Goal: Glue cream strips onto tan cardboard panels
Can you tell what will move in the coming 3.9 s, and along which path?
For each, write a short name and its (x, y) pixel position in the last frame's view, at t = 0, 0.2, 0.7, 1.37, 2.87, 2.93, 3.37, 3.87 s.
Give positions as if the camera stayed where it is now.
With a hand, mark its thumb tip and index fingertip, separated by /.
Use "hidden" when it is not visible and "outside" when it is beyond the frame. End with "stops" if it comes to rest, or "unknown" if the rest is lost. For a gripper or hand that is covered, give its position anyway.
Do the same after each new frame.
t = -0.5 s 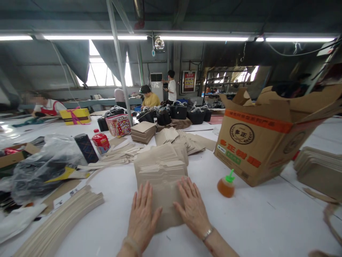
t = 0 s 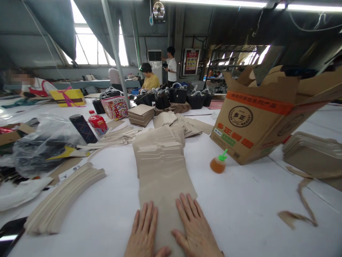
tan cardboard panel with tab: (166, 228) (166, 243) (164, 223) (169, 206) (176, 255) (171, 252) hidden hidden
glue bottle with green nozzle: (218, 164) (218, 164) (218, 164) (218, 164) (218, 164) (218, 164) (218, 164) (241, 191)
left hand: (167, 246)/(158, 209) outside/(157, 221) (167, 227)/(154, 195) (158, 222)/(152, 193) outside unknown
right hand: (174, 230)/(176, 201) (176, 244)/(177, 210) (174, 226)/(176, 200) unknown

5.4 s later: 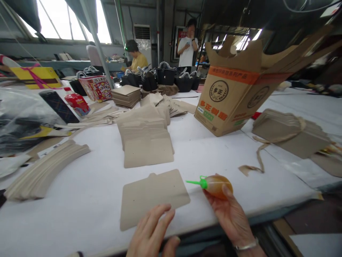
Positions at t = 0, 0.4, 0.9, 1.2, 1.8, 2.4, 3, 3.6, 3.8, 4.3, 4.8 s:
glue bottle with green nozzle: (217, 186) (207, 189) (195, 188) (194, 187) (192, 185) (193, 185) (194, 184) (200, 188) (196, 188) (165, 191) (133, 204)
left hand: (176, 234)/(174, 211) (174, 226)/(172, 204) (175, 222)/(172, 202) (176, 222)/(173, 203) (176, 221)/(172, 202) (175, 222)/(172, 203) (175, 221)/(173, 201) (175, 220)/(173, 202) (176, 221)/(173, 202) (148, 238)/(147, 219) (139, 240)/(137, 221)
right hand: (224, 185)/(219, 176) (207, 192)/(217, 175) (195, 197)/(205, 176) (193, 196)/(203, 176) (192, 195)/(202, 175) (191, 198)/(200, 175) (191, 196)/(200, 175) (197, 200)/(207, 179) (191, 200)/(201, 178) (176, 189)/(180, 177) (145, 214)/(158, 186)

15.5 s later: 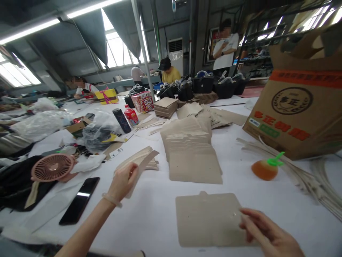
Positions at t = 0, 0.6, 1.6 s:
wide cream strip: (141, 169) (217, 232) (221, 229)
left hand: (138, 170)/(138, 173) outside (194, 225)/(190, 239)
right hand: (235, 216)/(230, 213) (227, 244)/(222, 251) (252, 223)/(259, 233)

